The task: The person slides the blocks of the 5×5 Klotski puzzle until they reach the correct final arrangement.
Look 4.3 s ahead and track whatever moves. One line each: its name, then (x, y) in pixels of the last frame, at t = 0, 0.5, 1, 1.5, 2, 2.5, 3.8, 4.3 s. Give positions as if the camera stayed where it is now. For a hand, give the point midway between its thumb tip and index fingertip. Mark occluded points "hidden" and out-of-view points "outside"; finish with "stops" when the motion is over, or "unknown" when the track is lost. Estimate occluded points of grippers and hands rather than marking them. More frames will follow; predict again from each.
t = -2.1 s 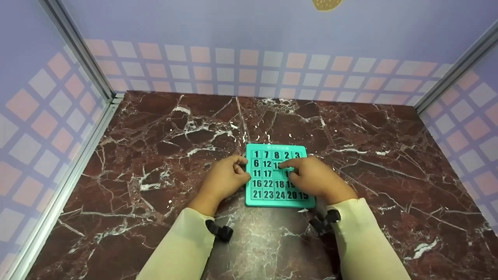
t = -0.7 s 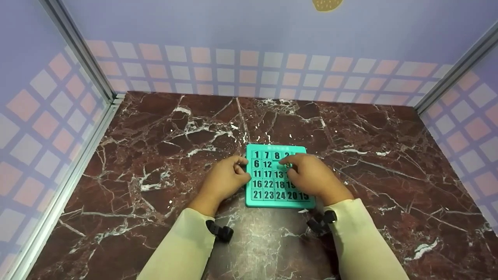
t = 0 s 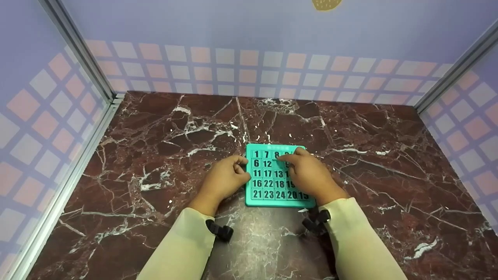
teal number 2 tile: (287, 154) (287, 154) (287, 154) (287, 155) (287, 155) (281, 155) (277, 155) (277, 155)
right hand: (281, 159) (281, 162) (281, 164) (282, 159) (291, 154) (285, 156) (281, 158) (280, 158)

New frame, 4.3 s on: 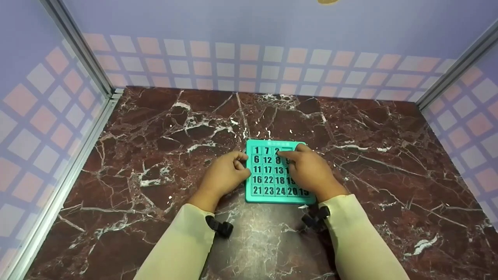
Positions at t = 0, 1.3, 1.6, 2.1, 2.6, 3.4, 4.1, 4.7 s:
teal number 3 tile: hidden (297, 152) (296, 152) (289, 152) stops
right hand: (281, 154) (299, 149) (297, 150) (292, 151) (290, 152) (301, 157) stops

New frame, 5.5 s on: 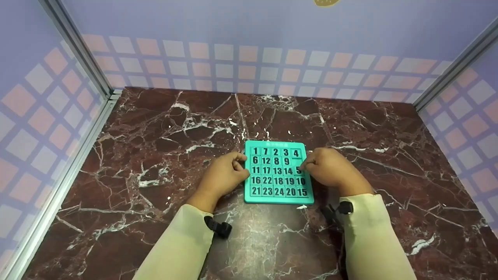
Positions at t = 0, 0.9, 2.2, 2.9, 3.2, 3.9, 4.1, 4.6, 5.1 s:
teal number 10 tile: (300, 181) (300, 181) (300, 177) (299, 171) stops
right hand: (303, 165) (300, 160) (302, 172) (301, 169) (303, 172) (305, 186) (304, 187) (305, 188) (305, 184)

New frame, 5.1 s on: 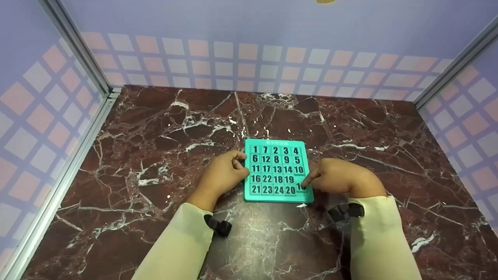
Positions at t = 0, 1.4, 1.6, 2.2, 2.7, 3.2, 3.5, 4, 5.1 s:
teal number 20 tile: (290, 191) (290, 191) (290, 191) (291, 190) (297, 191) stops
right hand: (305, 183) (295, 181) (293, 183) (294, 187) (301, 187) (306, 187) (301, 185) (290, 185) (290, 189)

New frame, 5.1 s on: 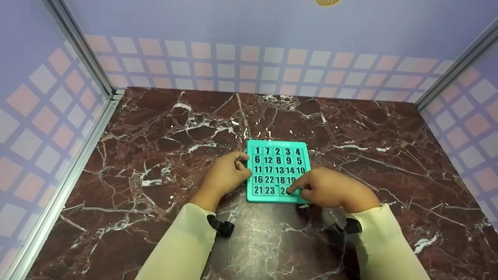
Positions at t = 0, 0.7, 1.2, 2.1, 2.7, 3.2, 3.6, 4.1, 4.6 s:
teal number 23 tile: (270, 191) (270, 191) (270, 191) (275, 190) (282, 190) stops
right hand: (292, 189) (300, 188) (291, 187) (279, 190) (288, 189) (280, 177) (277, 173) (275, 178) (274, 177)

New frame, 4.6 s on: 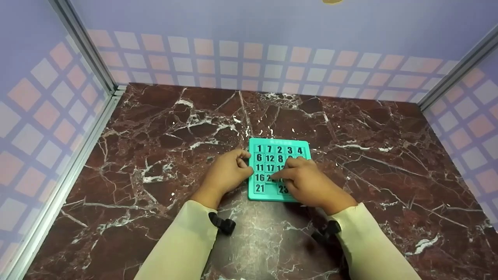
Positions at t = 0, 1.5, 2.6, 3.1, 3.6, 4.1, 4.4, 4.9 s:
teal number 22 tile: (271, 178) (271, 189) stops
teal number 17 tile: (270, 168) (270, 168) (271, 168) (271, 174) stops
right hand: (275, 175) (277, 175) (274, 168) (276, 172) (276, 174) (277, 174) (279, 170) (275, 157)

